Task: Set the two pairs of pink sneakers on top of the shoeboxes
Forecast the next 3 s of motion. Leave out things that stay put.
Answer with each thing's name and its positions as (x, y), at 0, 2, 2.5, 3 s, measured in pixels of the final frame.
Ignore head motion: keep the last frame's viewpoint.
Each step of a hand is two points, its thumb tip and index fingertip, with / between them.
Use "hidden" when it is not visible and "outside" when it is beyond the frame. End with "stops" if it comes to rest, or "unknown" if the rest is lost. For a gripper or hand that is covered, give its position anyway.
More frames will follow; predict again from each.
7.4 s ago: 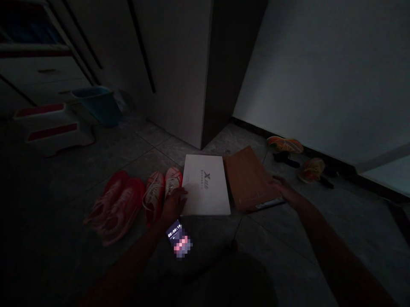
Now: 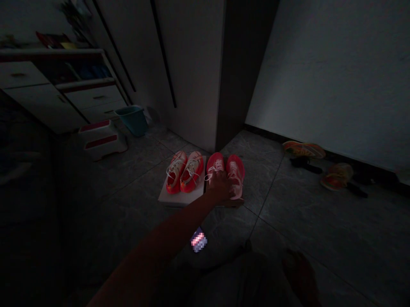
pair of pink sneakers: (225, 175) (199, 162) stops
white shoebox: (181, 189) (166, 178) (162, 179) (162, 179)
brown shoebox: (229, 197) hidden (197, 179) (197, 179)
left hand: (235, 194)/(233, 182) (148, 185)/(149, 185) (168, 207)/(170, 208) unknown

